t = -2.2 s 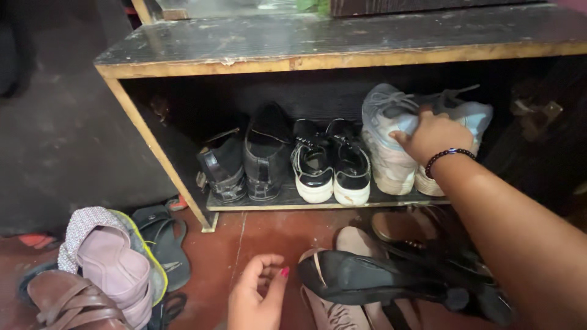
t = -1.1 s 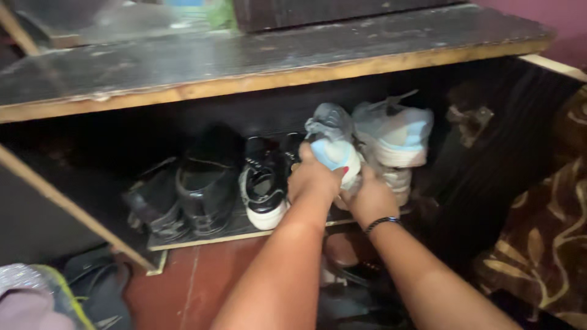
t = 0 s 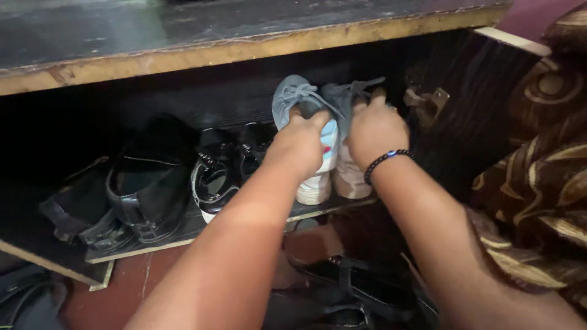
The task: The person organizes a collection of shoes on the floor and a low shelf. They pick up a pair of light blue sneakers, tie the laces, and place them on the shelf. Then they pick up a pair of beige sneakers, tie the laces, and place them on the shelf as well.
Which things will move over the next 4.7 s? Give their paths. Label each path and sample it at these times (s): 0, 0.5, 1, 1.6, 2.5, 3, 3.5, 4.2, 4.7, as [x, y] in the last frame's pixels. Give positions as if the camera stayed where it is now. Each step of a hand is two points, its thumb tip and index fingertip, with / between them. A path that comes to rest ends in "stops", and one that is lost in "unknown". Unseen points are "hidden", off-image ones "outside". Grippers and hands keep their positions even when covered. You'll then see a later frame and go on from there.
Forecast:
light blue sneaker: [353, 108] [354, 107] [353, 106] [356, 127] stops
black pointed flat shoe: [321, 312] [321, 312] [321, 312] [294, 289] [247, 326] outside stops
pinkish beige sneaker: outside outside outside outside outside [260, 305] [260, 311] outside outside
left hand: [317, 148]/[329, 117] [322, 148]/[311, 102] [332, 150]/[302, 93] [197, 310]/[174, 279] outside outside outside outside outside
right hand: [355, 133]/[365, 113] [357, 120]/[358, 101] [342, 159]/[353, 114] [325, 286]/[340, 234] outside outside outside outside outside/[233, 311]

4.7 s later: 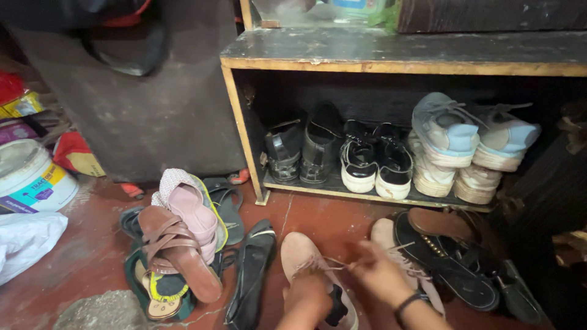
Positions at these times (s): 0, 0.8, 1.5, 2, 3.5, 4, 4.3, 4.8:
pinkish beige sneaker: [316, 280] [313, 283] [313, 282] [323, 286] [339, 292] stops
left hand: [325, 295]/[319, 276] [319, 282]/[318, 284] [308, 295]/[288, 281] [316, 277]/[310, 274] [328, 253]/[334, 247] [333, 276]/[333, 273] [340, 278]/[337, 276] [334, 274]/[331, 270]
right hand: [355, 264]/[362, 243] [337, 311]/[344, 301] [338, 295]/[342, 283] [344, 304]/[345, 277] [334, 275]/[329, 268] [343, 268]/[345, 270] [345, 267]/[347, 266] [344, 277]/[343, 273]

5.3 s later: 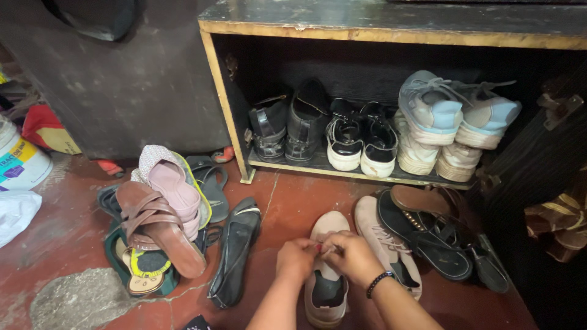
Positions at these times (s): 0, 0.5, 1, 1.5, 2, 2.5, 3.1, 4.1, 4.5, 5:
left hand: [317, 247]/[314, 245] [291, 249]/[287, 251] [314, 257]/[311, 241] [303, 250]/[301, 245] [316, 245]/[315, 249] [316, 244]/[317, 242] [331, 246]/[328, 247] [322, 247]/[320, 246] [328, 255]/[325, 250] [328, 254]/[326, 249]
right hand: [327, 252]/[326, 250] [376, 244]/[380, 250] [340, 253]/[342, 248] [349, 254]/[351, 252] [341, 239]/[332, 241] [333, 245]/[325, 245] [323, 258]/[322, 257] [329, 249]/[324, 255] [334, 247]/[328, 246] [333, 246]/[332, 250]

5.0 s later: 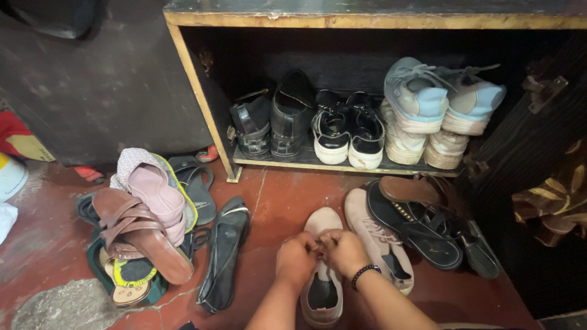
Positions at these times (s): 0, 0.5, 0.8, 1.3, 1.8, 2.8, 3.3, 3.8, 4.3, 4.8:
left hand: [315, 251]/[314, 246] [313, 248]/[312, 244] [315, 247]/[313, 242] [313, 244]/[310, 241] [309, 240]/[309, 244] [315, 251]/[311, 258] [312, 256]/[309, 255] [307, 253]/[309, 252] [313, 256]/[308, 254] [322, 254]/[318, 247]
right hand: [320, 242]/[319, 247] [322, 247]/[318, 246] [323, 250]/[329, 240] [316, 255]/[322, 247] [330, 245]/[336, 247] [337, 252]/[335, 246] [341, 259]/[339, 253] [347, 238]/[351, 237] [329, 262]/[335, 255] [330, 258]/[332, 253]

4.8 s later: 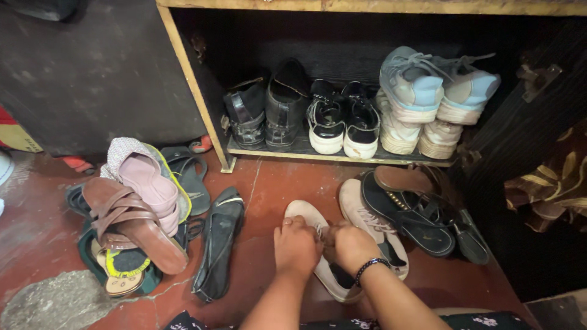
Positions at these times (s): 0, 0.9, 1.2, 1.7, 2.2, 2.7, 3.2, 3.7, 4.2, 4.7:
left hand: [318, 243]/[314, 237] [308, 232]/[292, 242] [312, 234]/[295, 243] [311, 236]/[305, 238] [303, 235]/[298, 233] [303, 236]/[297, 236] [301, 237]/[296, 237] [303, 236]/[306, 222] [306, 244]/[310, 236] [309, 242]/[303, 230]
right hand: [327, 246]/[329, 242] [338, 245]/[337, 232] [332, 246]/[334, 237] [336, 252]/[335, 232] [342, 242]/[342, 238] [346, 239]/[347, 239] [345, 241]/[348, 239] [333, 246]/[332, 230] [336, 247]/[329, 240] [336, 252]/[338, 234]

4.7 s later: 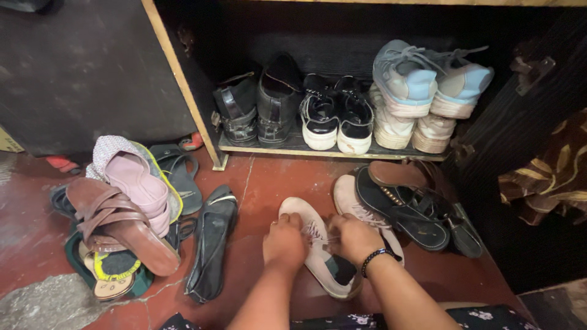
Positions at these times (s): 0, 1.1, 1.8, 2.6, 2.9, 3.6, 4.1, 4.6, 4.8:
pinkish beige sneaker: [318, 248] [320, 246] [321, 242] [304, 87] [304, 83] [290, 69] [302, 70] stops
pinkish beige sneaker: [368, 221] [368, 221] [368, 221] [368, 221] [368, 221] [368, 221] [357, 218] [326, 223] [313, 202]
left hand: [303, 238]/[298, 226] [291, 237]/[288, 230] [300, 217]/[290, 204] [258, 162]/[259, 164] [274, 168]/[274, 171] [293, 180]/[294, 184] [298, 187]/[298, 190] [282, 183]/[280, 186] [280, 180]/[278, 184]
right hand: [331, 248]/[332, 230] [340, 238]/[338, 238] [346, 259]/[354, 250] [345, 108]/[352, 124] [335, 85]/[341, 82] [327, 107]/[327, 67] [356, 240]/[361, 237] [343, 210]/[327, 208] [337, 196]/[326, 201]

